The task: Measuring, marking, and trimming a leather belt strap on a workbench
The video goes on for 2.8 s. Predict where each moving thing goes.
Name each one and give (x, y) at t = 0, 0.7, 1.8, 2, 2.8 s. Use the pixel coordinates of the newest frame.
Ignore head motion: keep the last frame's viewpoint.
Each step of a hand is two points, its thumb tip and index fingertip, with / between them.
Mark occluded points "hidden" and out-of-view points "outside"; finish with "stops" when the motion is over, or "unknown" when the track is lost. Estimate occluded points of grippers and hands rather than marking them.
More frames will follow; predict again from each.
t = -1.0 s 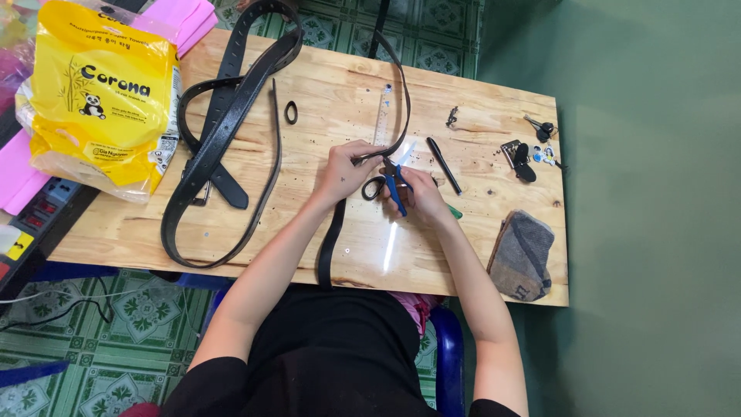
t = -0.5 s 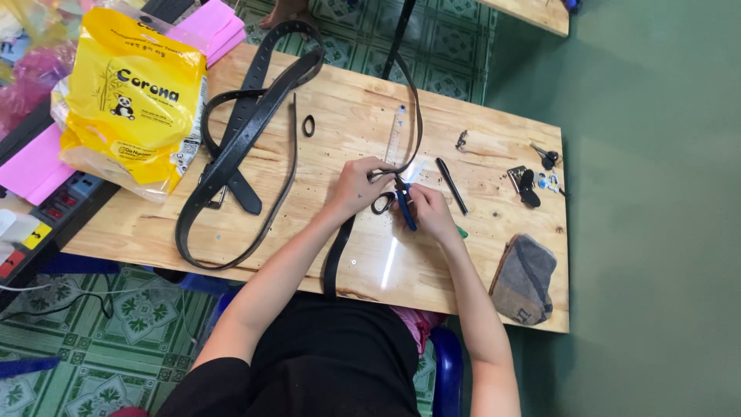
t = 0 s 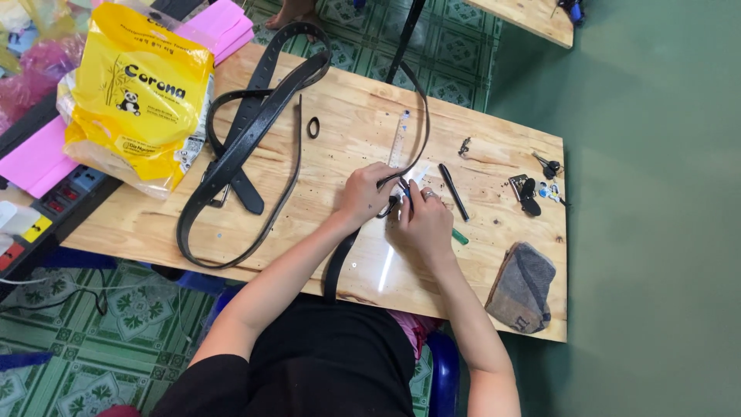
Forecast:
right hand: (405, 199)/(411, 182) (406, 196)/(410, 184) (403, 194)/(405, 186) (415, 186)/(403, 196) (416, 184)/(404, 197)

